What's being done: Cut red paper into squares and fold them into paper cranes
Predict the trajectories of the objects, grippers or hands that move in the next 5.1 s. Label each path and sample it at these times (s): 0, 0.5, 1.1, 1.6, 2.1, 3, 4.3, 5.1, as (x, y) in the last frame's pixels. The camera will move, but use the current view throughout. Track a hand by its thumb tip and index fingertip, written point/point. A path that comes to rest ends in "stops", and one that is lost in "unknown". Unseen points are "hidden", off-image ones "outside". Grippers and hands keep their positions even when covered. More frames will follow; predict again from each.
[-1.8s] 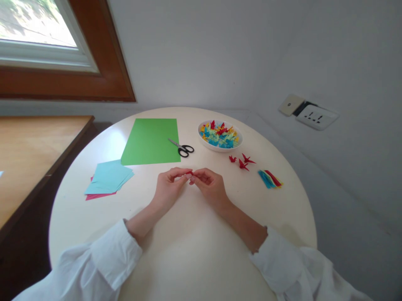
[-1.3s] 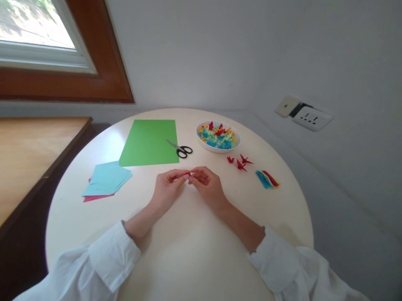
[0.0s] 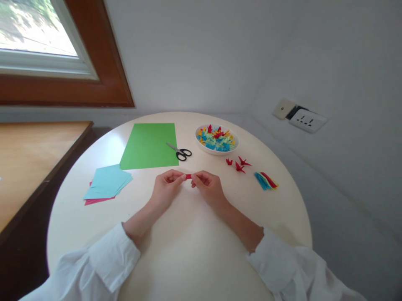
right hand: (192, 176)/(191, 181) (193, 177)/(193, 183) (188, 181)/(189, 178) (188, 180)/(190, 178) (188, 181)/(189, 178) (190, 180)/(191, 178) (188, 182)/(189, 179) (191, 183)/(184, 173)

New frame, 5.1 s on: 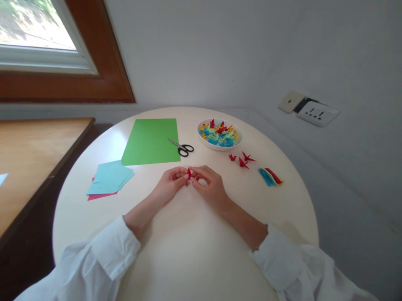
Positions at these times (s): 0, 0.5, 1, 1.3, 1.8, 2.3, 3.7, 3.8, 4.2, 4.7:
right hand: (193, 179)/(185, 169) (193, 177)/(186, 171) (194, 177)/(192, 179) stops

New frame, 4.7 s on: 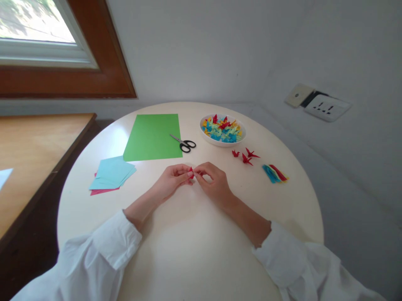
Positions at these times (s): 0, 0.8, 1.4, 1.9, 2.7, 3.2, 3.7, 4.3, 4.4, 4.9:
left hand: (197, 174)/(194, 174) (197, 172)/(193, 172) (194, 169)/(190, 171) (193, 167)/(189, 170) (193, 171)/(193, 168) (194, 170)/(194, 170) (197, 173)/(194, 171) (189, 166)/(189, 168) stops

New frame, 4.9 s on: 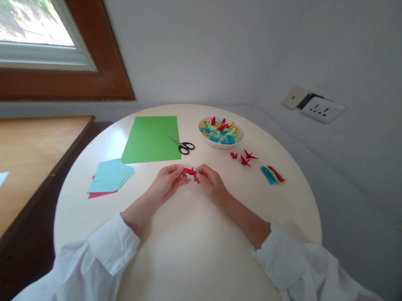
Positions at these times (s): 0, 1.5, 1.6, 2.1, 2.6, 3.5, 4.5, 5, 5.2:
small red paper crane: (190, 172) (237, 165) stops
stack of red paper squares: (99, 195) (99, 195) (99, 195) (99, 195) (99, 195) (99, 195) (106, 190) stops
left hand: (187, 167)/(186, 172) (180, 165)/(180, 167) (180, 165)/(179, 167) (179, 165)/(178, 166) (179, 165)/(178, 165) (169, 171)/(166, 173) (100, 189)/(102, 178) stops
right hand: (197, 174)/(196, 178) (248, 160)/(246, 163) (255, 157)/(251, 160) (282, 153)/(271, 150) (267, 156)/(259, 137) (213, 174)/(207, 168) (111, 187)/(116, 165) (110, 186)/(110, 179) (113, 184)/(113, 179)

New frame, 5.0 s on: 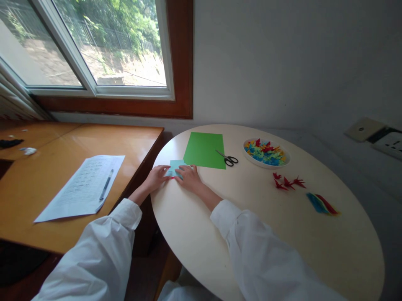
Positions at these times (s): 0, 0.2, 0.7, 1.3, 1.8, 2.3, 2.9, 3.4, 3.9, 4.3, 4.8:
stack of light blue paper squares: (177, 169) (178, 168) (181, 172) (202, 188) (205, 189) (226, 192) (230, 193) (221, 192) (219, 196) (233, 209) (233, 209)
stack of red paper squares: (174, 177) (174, 177) (177, 182) (197, 200) (199, 202) (203, 192) (204, 192) (199, 188) (203, 182) (218, 188) (214, 190)
left hand: (172, 176)/(171, 168) (171, 175)/(170, 168) (169, 176)/(176, 172) (183, 193)/(193, 186) (188, 196)/(198, 188) (189, 195)/(197, 188) (201, 200)/(205, 189) (199, 192)/(201, 187) (203, 184)/(203, 182) (211, 184)/(218, 186) (218, 196)/(217, 189)
right hand: (175, 176)/(175, 171) (178, 175)/(177, 172) (183, 180)/(180, 177) (203, 199)/(200, 192) (203, 204)/(197, 195) (222, 205)/(218, 197) (226, 206)/(222, 198) (215, 205)/(211, 197) (214, 192)/(212, 185) (219, 186)/(220, 184) (227, 186)/(224, 187)

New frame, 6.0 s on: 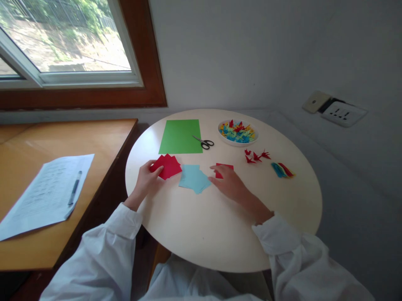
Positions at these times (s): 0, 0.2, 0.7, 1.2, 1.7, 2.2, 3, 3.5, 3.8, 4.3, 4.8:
stack of light blue paper squares: (194, 178) (191, 178) (191, 175) (195, 181) (201, 190) (201, 190) (199, 187) (200, 185) (199, 182) (199, 175) (194, 167)
left hand: (166, 166)/(163, 165) (162, 168)/(159, 161) (162, 171)/(161, 166) (190, 191)/(192, 181) (197, 202)/(198, 187) (194, 199)/(196, 185) (196, 201)/(196, 177) (195, 198)/(196, 176) (193, 192)/(196, 173) (196, 184)/(198, 174) (184, 169)/(186, 167)
right hand: (211, 176)/(210, 167) (190, 189)/(190, 169) (189, 180)/(189, 165) (197, 177)/(192, 171) (200, 178)/(195, 175) (203, 194)/(199, 184) (207, 189)/(196, 174) (208, 177)/(200, 173) (201, 182)/(198, 168) (202, 177)/(200, 165) (209, 187)/(208, 178)

